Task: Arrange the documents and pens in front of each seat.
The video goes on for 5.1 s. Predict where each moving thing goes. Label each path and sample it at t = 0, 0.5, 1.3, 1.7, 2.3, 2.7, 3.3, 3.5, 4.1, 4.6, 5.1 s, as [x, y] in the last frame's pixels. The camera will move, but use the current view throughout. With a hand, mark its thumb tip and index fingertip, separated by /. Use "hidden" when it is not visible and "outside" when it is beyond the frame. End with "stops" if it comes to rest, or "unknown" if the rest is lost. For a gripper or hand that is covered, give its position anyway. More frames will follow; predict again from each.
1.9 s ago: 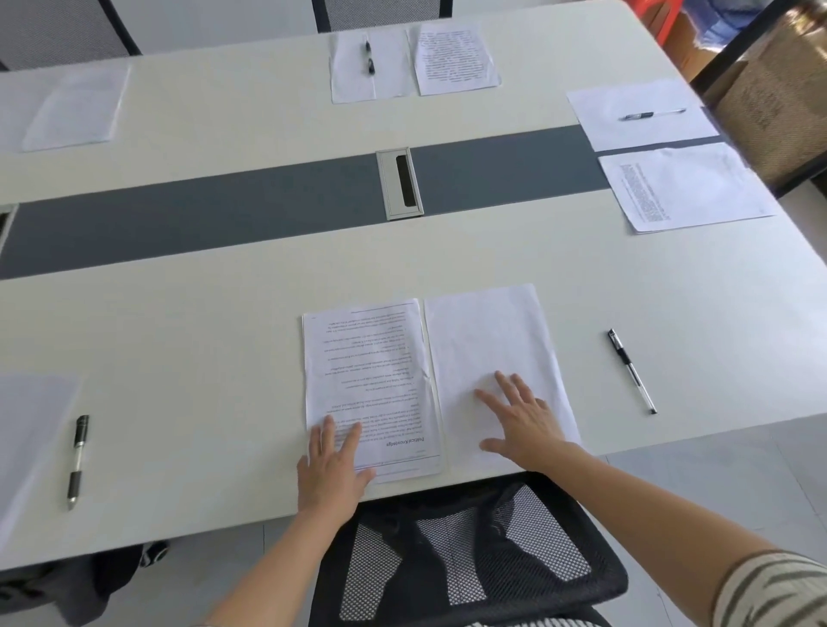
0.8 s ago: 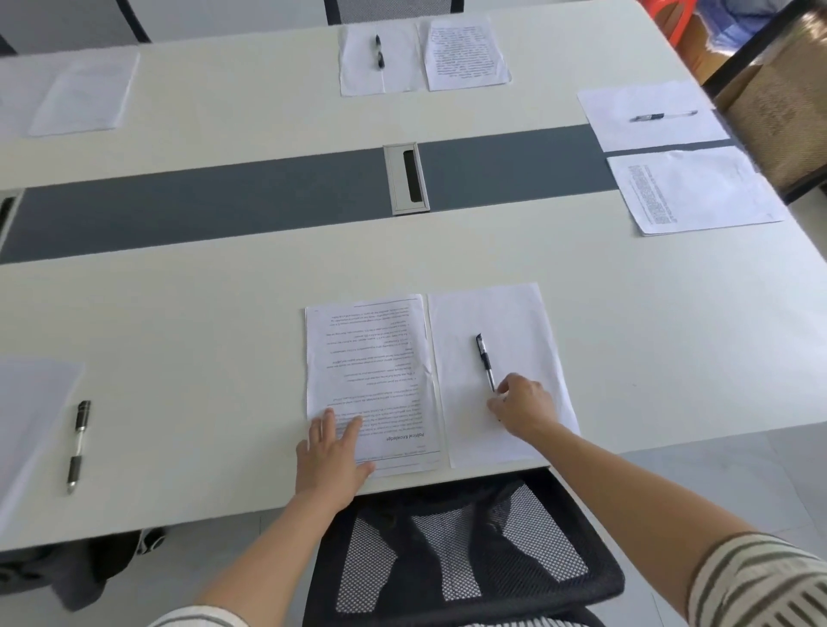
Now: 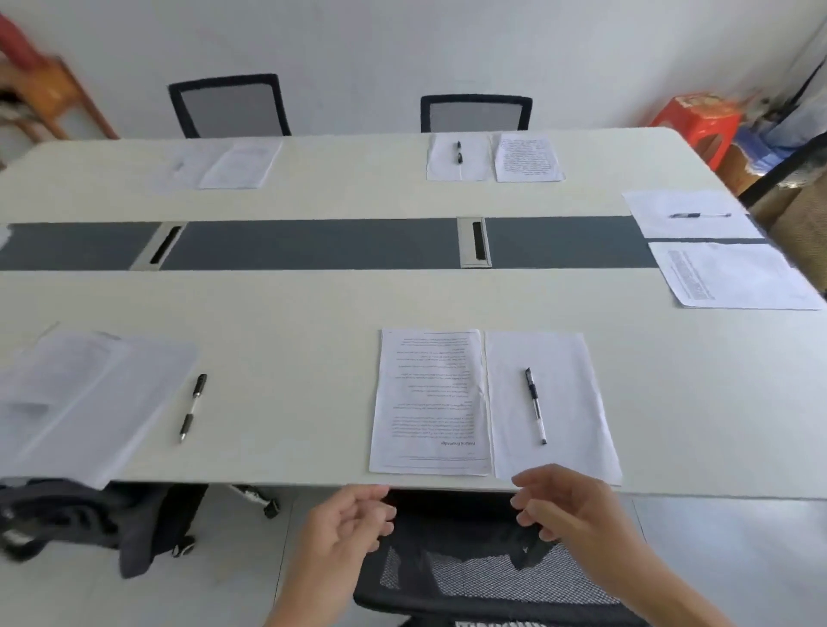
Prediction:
stack of printed documents with chart: [58, 372] [58, 372] [58, 372] [58, 372] [58, 372] [58, 372] [41, 398] [19, 388] outside outside [13, 389]
left hand: [390, 515]/[393, 500] outside outside outside outside outside outside outside outside outside outside
right hand: [535, 515]/[515, 497] outside outside outside outside outside outside outside outside outside outside/[14, 387]

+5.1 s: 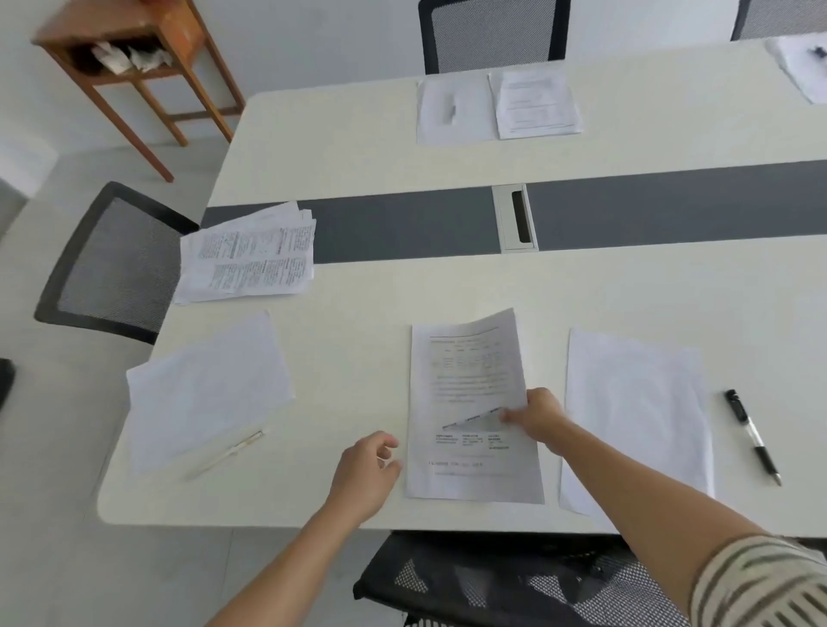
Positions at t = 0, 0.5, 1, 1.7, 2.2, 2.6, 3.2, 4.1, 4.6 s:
black pen with black grip: [753, 436] [753, 436] [753, 436] [720, 426] [600, 416] stops
blank white sheet: [638, 424] [626, 425] [605, 420] [608, 412] stops
left hand: [398, 458]/[398, 443] [441, 490]/[441, 439] [442, 491]/[442, 441] [441, 493]/[442, 444] [437, 492]/[440, 441] [460, 457]/[453, 439] outside outside outside
right hand: [501, 416]/[504, 414] [580, 472]/[598, 420] [571, 460]/[583, 407] [734, 441]/[731, 434] [606, 421]/[605, 415] [604, 418]/[603, 412] outside outside outside

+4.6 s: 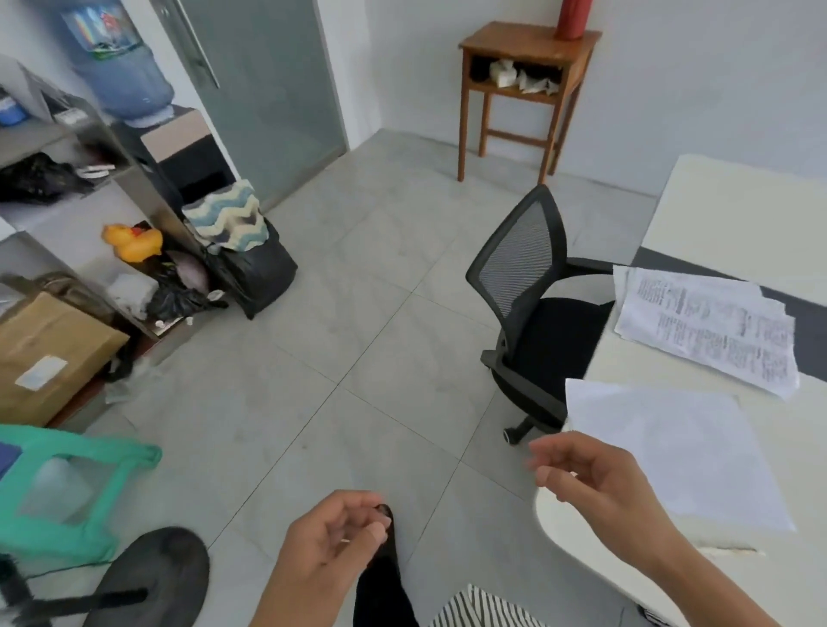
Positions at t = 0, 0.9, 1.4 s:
left hand: [381, 537]/[383, 508] [536, 229]/[543, 239] [581, 224]/[590, 223]
right hand: [540, 476]/[530, 457] [611, 313]/[617, 297] [633, 292]/[640, 283]

